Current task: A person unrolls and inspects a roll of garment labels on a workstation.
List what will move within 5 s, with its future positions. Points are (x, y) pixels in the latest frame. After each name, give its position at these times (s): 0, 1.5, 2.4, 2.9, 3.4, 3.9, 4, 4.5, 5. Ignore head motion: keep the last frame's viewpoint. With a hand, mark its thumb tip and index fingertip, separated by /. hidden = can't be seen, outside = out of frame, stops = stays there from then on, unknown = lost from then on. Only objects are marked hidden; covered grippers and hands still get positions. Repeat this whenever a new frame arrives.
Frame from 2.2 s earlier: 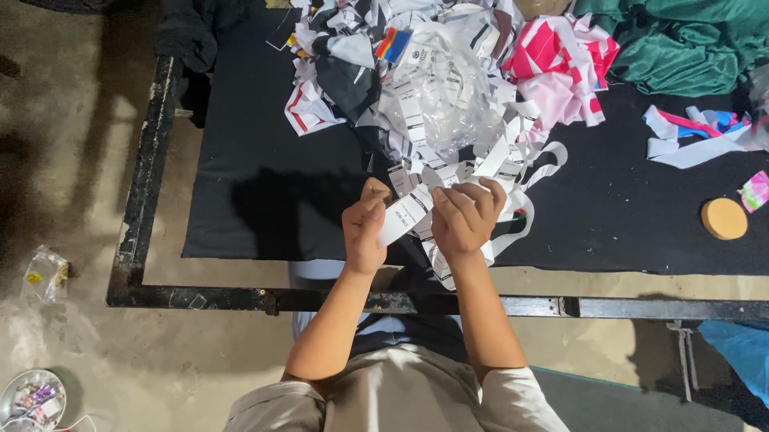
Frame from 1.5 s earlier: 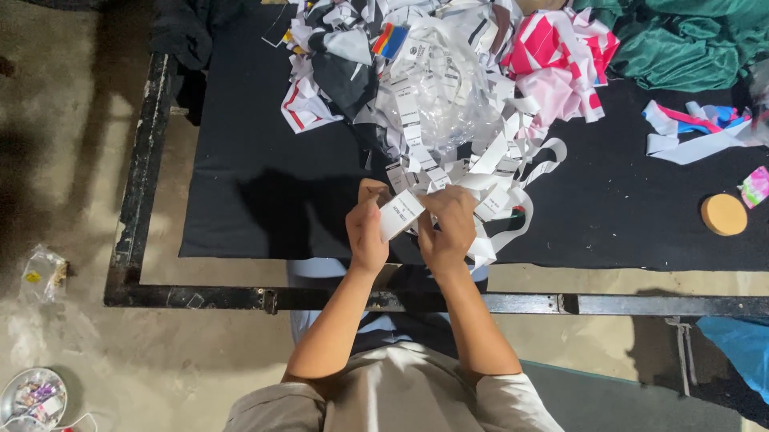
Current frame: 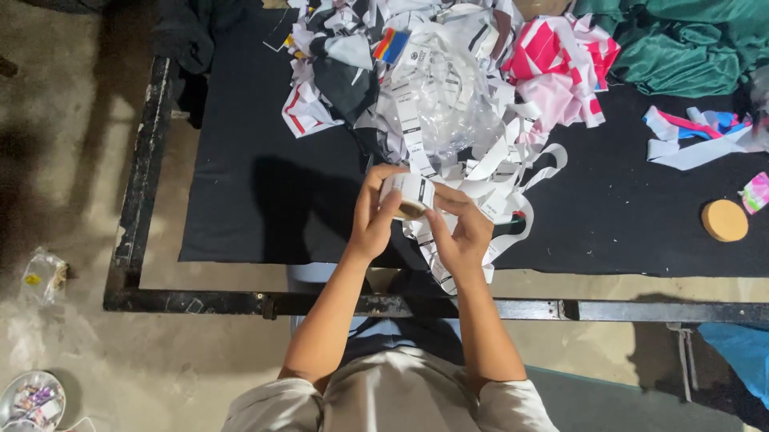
roll of white garment labels: (406, 196) (386, 194) (401, 192) (405, 194) (363, 179) (363, 182) (365, 183) (377, 181) (376, 181)
tangled strip of white labels: (487, 198) (490, 194) (489, 195) (491, 195) (470, 196) (465, 201) (459, 207) (464, 211) (469, 203)
left hand: (397, 190)/(405, 175) (381, 195)/(381, 176) (368, 197)/(388, 171) (417, 206)/(416, 179) (345, 184)/(358, 159) (349, 183)/(354, 164) (356, 188)/(359, 163) (371, 177)/(376, 158) (365, 174)/(370, 158)
right hand: (427, 208)/(435, 204) (433, 200)/(431, 202) (415, 208)/(430, 203) (416, 212)/(419, 202) (439, 198)/(436, 200) (453, 199)/(451, 217) (464, 192)/(465, 212) (477, 198)/(477, 211) (454, 203)/(457, 222)

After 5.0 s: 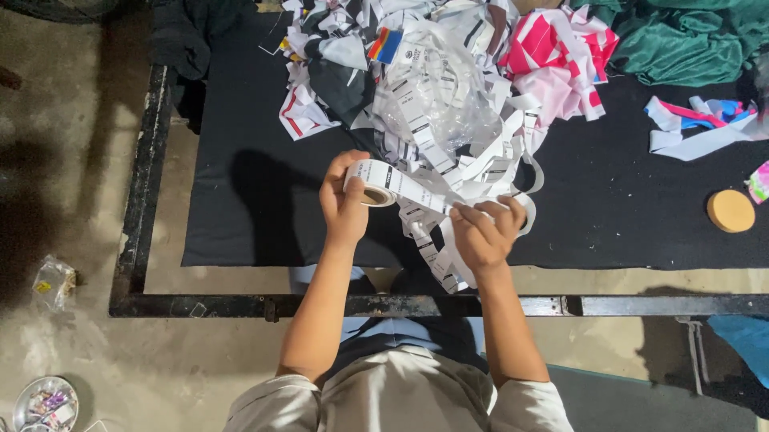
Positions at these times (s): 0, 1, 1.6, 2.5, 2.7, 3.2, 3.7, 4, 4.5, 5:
roll of white garment labels: (371, 182) (361, 180) (369, 192) (404, 214) (402, 219) (467, 186) (653, 196) (618, 192) (593, 165) (592, 166)
tangled strip of white labels: (466, 202) (471, 195) (472, 200) (473, 196) (475, 199) (457, 218) (453, 211) (450, 209) (406, 39) (356, 104)
left hand: (361, 176)/(365, 160) (322, 174)/(340, 154) (369, 189)/(353, 174) (397, 232)/(421, 198) (412, 215)/(417, 199) (448, 261)/(451, 219) (425, 201)/(381, 153) (416, 195)/(419, 168) (372, 6)/outside (383, 198)/(373, 188)
right hand: (451, 203)/(455, 222) (402, 209)/(406, 223) (390, 213)/(390, 220) (428, 221)/(419, 222) (425, 218)/(412, 221) (483, 208)/(480, 187) (639, 222)/(637, 230) (611, 215)/(612, 216) (593, 185)/(589, 188) (601, 185)/(589, 187)

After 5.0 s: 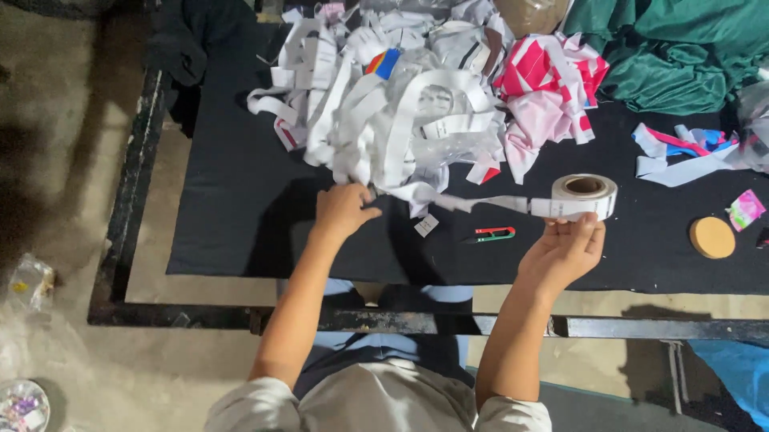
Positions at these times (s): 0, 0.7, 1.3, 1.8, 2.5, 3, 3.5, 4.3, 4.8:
roll of white garment labels: (584, 197) (712, 241) (511, 199) (425, 262) (423, 200) (452, 255) (430, 196) (429, 244) (416, 217)
tangled strip of white labels: (354, 120) (338, 134) (321, 146) stops
left hand: (377, 213)/(367, 202) (323, 163)/(322, 130) (436, 257)/(425, 184) (424, 245)/(414, 260) (427, 216)/(418, 224) (437, 253)/(443, 233) (434, 228)/(420, 216) (414, 238)/(412, 219) (439, 243)/(407, 251)
right hand: (592, 216)/(580, 217) (718, 273)/(696, 269) (525, 221)/(522, 211) (448, 247)/(424, 242) (434, 217)/(432, 217) (453, 245)/(451, 252) (468, 194)/(476, 164) (439, 257)/(430, 222) (451, 219)/(432, 224)

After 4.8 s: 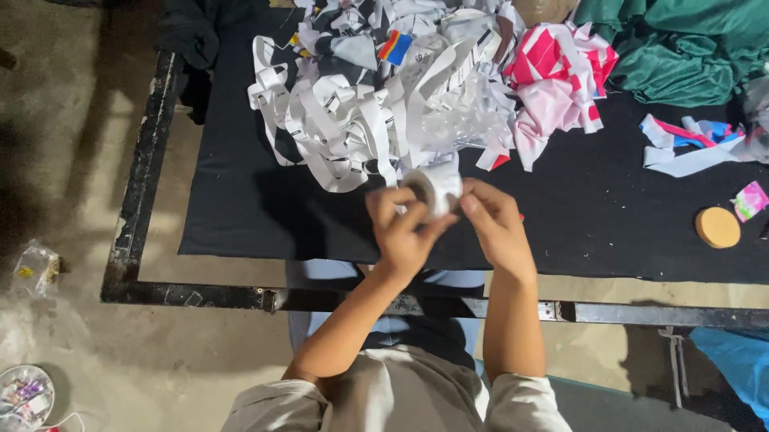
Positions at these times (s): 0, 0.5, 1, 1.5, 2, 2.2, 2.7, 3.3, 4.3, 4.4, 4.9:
roll of white garment labels: (433, 191) (547, 226) (683, 247) (647, 239) (488, 221) (480, 212) (454, 202) (457, 200) (456, 124) (440, 139) (412, 132)
left hand: (455, 216)/(423, 225) (454, 239)/(455, 186) (413, 227)/(409, 256) (402, 233)/(402, 190) (483, 247)/(483, 199) (469, 232)/(467, 187) (450, 218)/(448, 177) (452, 224)/(448, 172) (431, 159)/(420, 115) (410, 156)/(404, 83) (411, 133)/(412, 108)
right hand: (467, 193)/(447, 198) (573, 216)/(550, 225) (743, 233)/(703, 232) (710, 224)/(666, 230) (499, 218)/(489, 218) (489, 208)/(482, 209) (447, 195)/(456, 202) (445, 186)/(456, 194) (448, 147)/(474, 99) (439, 168)/(456, 118) (418, 144)/(417, 113)

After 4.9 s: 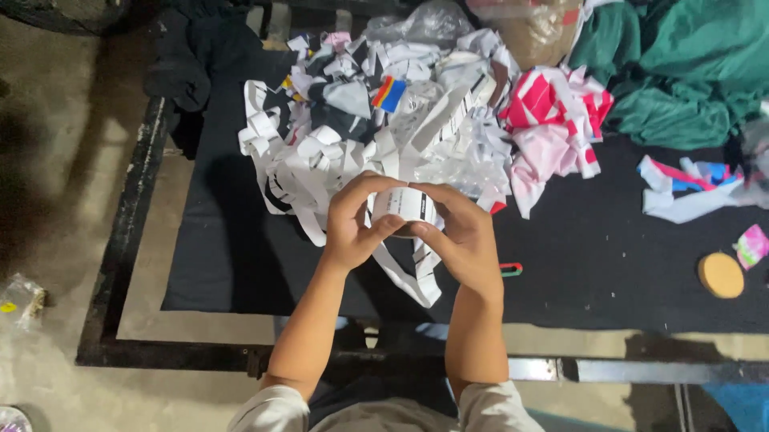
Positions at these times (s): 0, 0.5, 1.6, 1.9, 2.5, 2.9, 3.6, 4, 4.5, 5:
roll of white garment labels: (404, 210) (423, 212) (409, 214) (401, 200) (408, 198) (416, 212) (408, 198) (412, 198) (402, 196) (410, 204)
left hand: (403, 214)/(404, 184) (431, 213)/(426, 183) (435, 228)/(424, 193) (406, 210)/(400, 175) (399, 192)/(398, 172) (437, 225)/(428, 194) (403, 193)/(406, 176) (403, 188)/(412, 173) (403, 195)/(405, 177) (403, 195)/(411, 179)
right hand: (411, 224)/(410, 189) (440, 220)/(439, 188) (473, 198)/(481, 185) (433, 194)/(429, 176) (435, 199)/(422, 185) (433, 212)/(422, 195) (434, 201)/(422, 185) (437, 201)/(425, 184) (427, 201)/(423, 184) (438, 204)/(429, 190)

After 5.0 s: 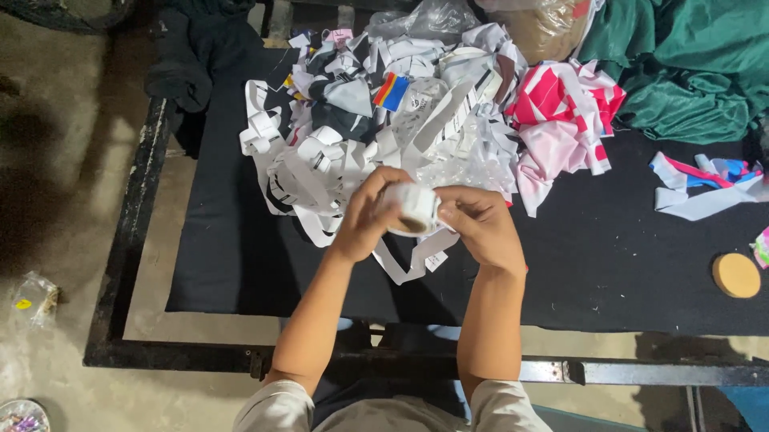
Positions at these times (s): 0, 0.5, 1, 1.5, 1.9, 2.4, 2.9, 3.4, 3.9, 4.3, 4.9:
roll of white garment labels: (410, 209) (421, 265) (419, 264) (433, 243) (433, 233) (417, 202) (407, 216) (405, 207) (415, 220) (399, 202) (396, 197)
left hand: (401, 202)/(410, 184) (428, 235)/(423, 175) (421, 203)/(405, 148) (424, 239)/(412, 183) (435, 249)/(435, 206) (400, 208)/(399, 175) (415, 231)/(414, 192) (407, 217)/(403, 185) (429, 236)/(430, 195) (399, 207)/(400, 177) (396, 199)/(389, 174)
right hand: (438, 209)/(430, 194) (430, 195)/(426, 193) (426, 267)/(412, 240) (441, 247)/(441, 222) (442, 251)/(446, 212) (421, 228)/(421, 186) (435, 229)/(435, 182) (429, 210)/(427, 186) (423, 213)/(421, 200) (422, 212)/(417, 188) (421, 205)/(413, 183)

